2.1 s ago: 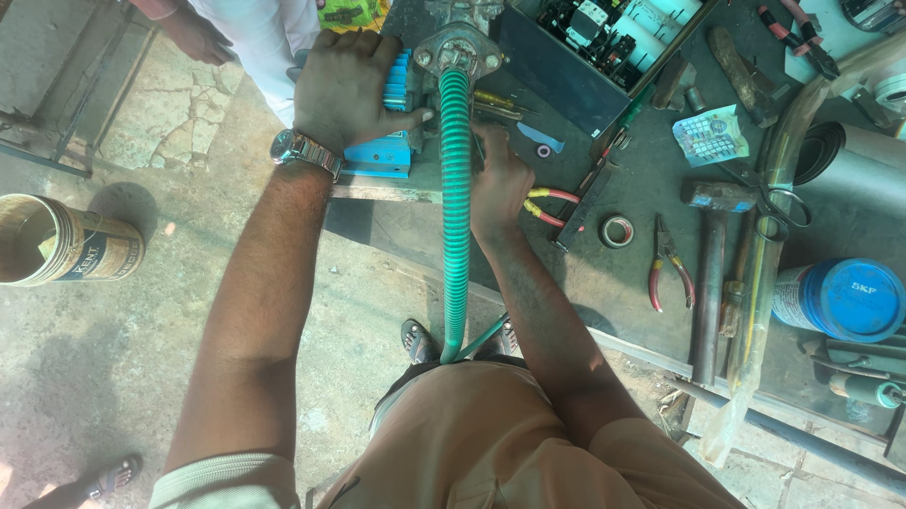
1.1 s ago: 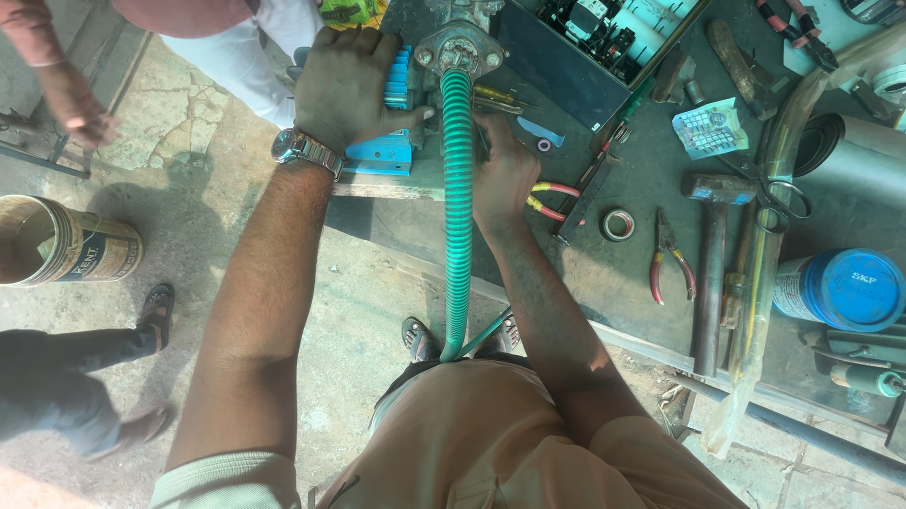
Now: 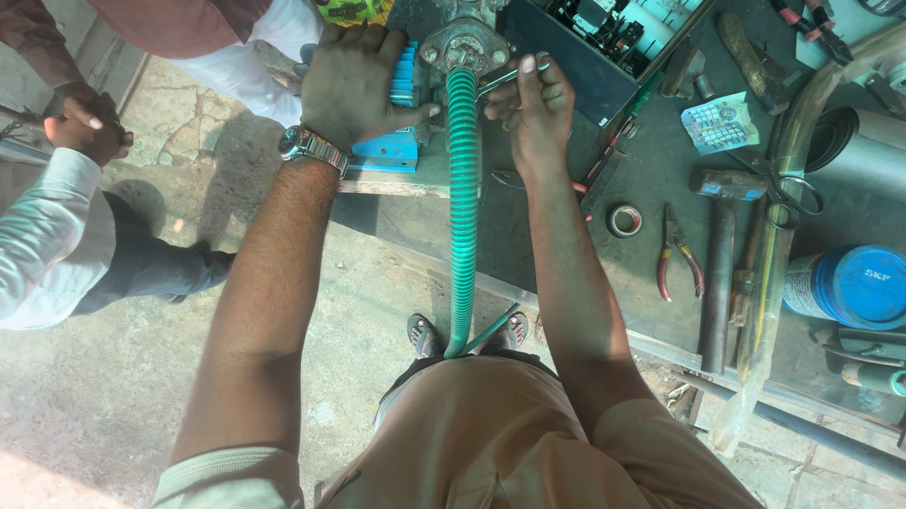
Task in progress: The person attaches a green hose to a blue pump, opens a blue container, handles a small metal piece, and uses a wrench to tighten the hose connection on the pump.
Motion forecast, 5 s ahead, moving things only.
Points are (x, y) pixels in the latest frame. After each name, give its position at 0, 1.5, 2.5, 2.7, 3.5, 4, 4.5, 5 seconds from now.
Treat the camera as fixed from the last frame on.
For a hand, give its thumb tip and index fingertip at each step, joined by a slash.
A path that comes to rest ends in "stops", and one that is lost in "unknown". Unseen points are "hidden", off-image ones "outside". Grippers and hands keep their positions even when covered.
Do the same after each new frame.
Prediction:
small silver wrench: (507, 78) (508, 117) (499, 108) (502, 84) (485, 112) (487, 149) (501, 72) (497, 118)
right hand: (529, 59)/(511, 69) (525, 113)/(529, 115) (493, 100)/(506, 103) (510, 72)/(520, 78) (503, 107)/(495, 118) (466, 144)/(464, 139) (525, 49)/(509, 67) (501, 94)/(494, 99)

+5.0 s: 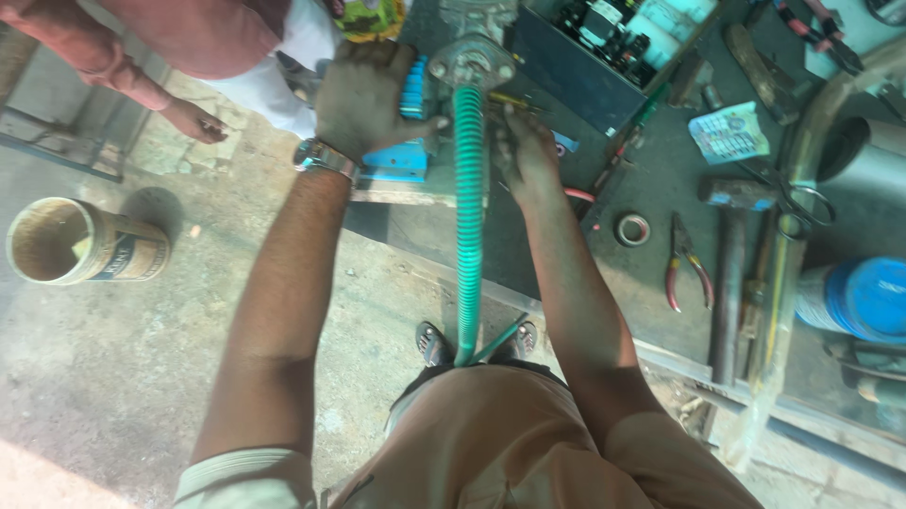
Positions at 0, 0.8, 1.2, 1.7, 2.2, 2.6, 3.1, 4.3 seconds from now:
small silver wrench: (507, 130) (501, 134) (494, 147) (495, 145) (496, 145) (511, 91) (503, 111) (495, 107)
right hand: (511, 107)/(504, 112) (500, 158)/(509, 130) (495, 160)/(497, 142) (493, 155)/(497, 133) (492, 148)/(496, 128) (524, 77)/(521, 84) (525, 102)/(523, 113) (509, 114)/(492, 107)

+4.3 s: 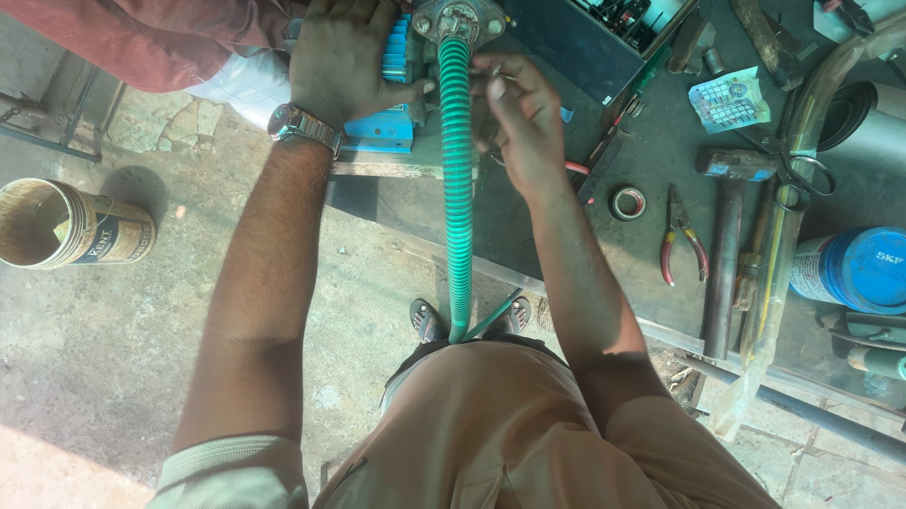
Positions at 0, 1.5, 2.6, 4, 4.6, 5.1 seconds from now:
small silver wrench: (486, 72) hidden (498, 48) (464, 112) (494, 87) (489, 46)
right hand: (501, 80)/(482, 72) (475, 114)/(469, 100) (542, 22)/(519, 30) (474, 105)/(459, 112) (513, 101)/(508, 88) (511, 46)/(503, 35)

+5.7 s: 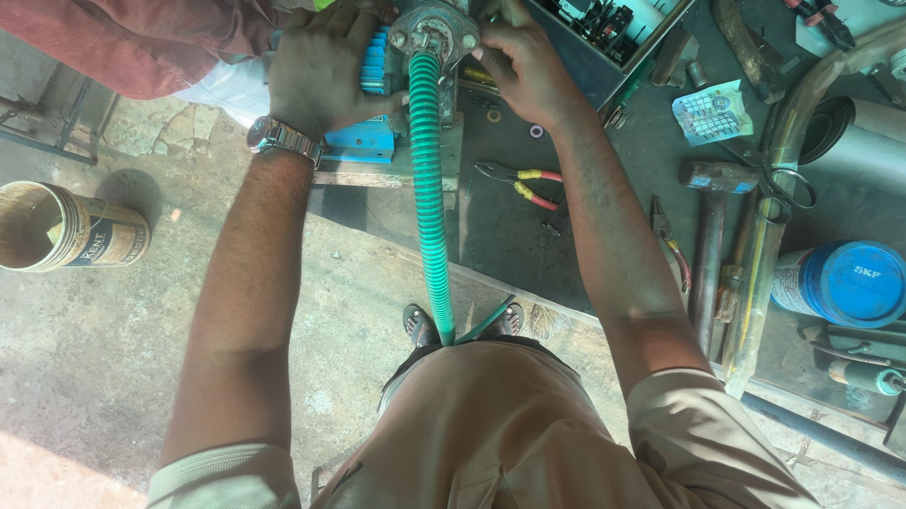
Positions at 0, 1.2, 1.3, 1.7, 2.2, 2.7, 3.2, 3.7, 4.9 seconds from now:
small silver wrench: (471, 54) (484, 103) (486, 75) (478, 53) (475, 55) (473, 57) (471, 59) (477, 93) hidden
right hand: (471, 53)/(467, 47) (504, 108)/(492, 95) (514, 87)/(502, 71) (497, 52)/(493, 39) (479, 41)/(479, 39) (479, 42)/(483, 37) (485, 54)/(487, 47) (484, 101)/(481, 106) (443, 101)/(421, 107)

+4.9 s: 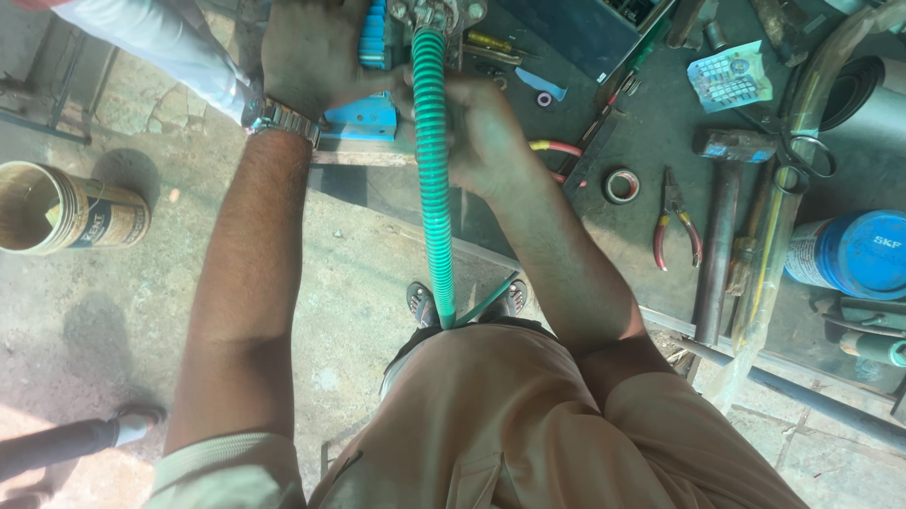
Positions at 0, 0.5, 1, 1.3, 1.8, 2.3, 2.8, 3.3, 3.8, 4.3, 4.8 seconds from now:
small silver wrench: hidden (468, 104) (452, 98) (450, 96) (445, 90) (455, 105) (457, 103) (467, 91) (478, 75) (492, 57) (479, 86)
right hand: (434, 82)/(412, 90) (480, 98)/(478, 125) (463, 97)/(457, 123) (447, 99)/(429, 108) (448, 69)/(426, 76) (461, 98)/(457, 125) (466, 96)/(467, 126) (456, 88)/(438, 95) (442, 133)/(435, 117) (523, 60)/(514, 62) (476, 100)/(492, 97)

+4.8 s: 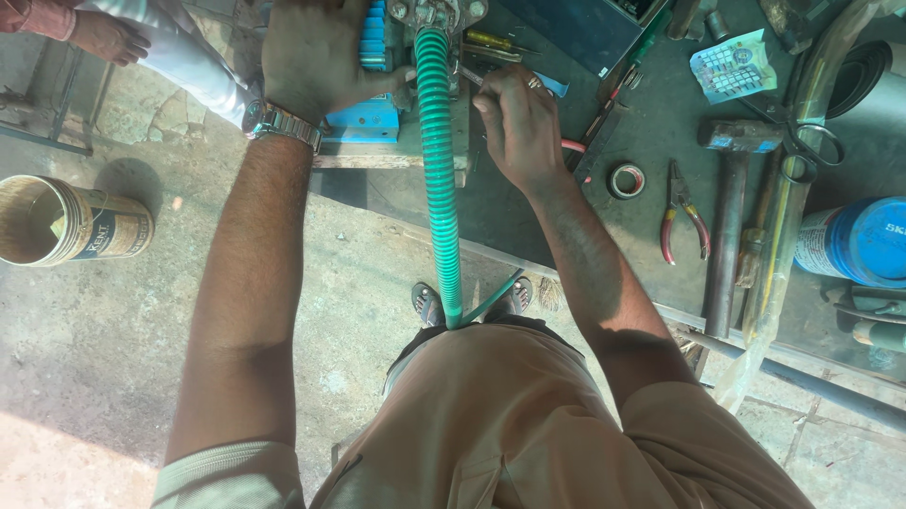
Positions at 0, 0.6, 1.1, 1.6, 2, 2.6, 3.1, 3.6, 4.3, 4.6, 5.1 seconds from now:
small silver wrench: (478, 81) (464, 91) (481, 66) (486, 48) (469, 106) (480, 55) (481, 49) (470, 106) (466, 99) (479, 52) (485, 62)
right hand: (476, 96)/(492, 91) (459, 91)/(468, 84) (464, 70)/(466, 64) (498, 43)/(489, 51) (452, 108)/(461, 101) (489, 44)/(477, 53) (514, 26)/(493, 45) (454, 105)/(461, 102) (451, 96)/(456, 90) (492, 41)/(478, 53) (503, 62)/(488, 66)

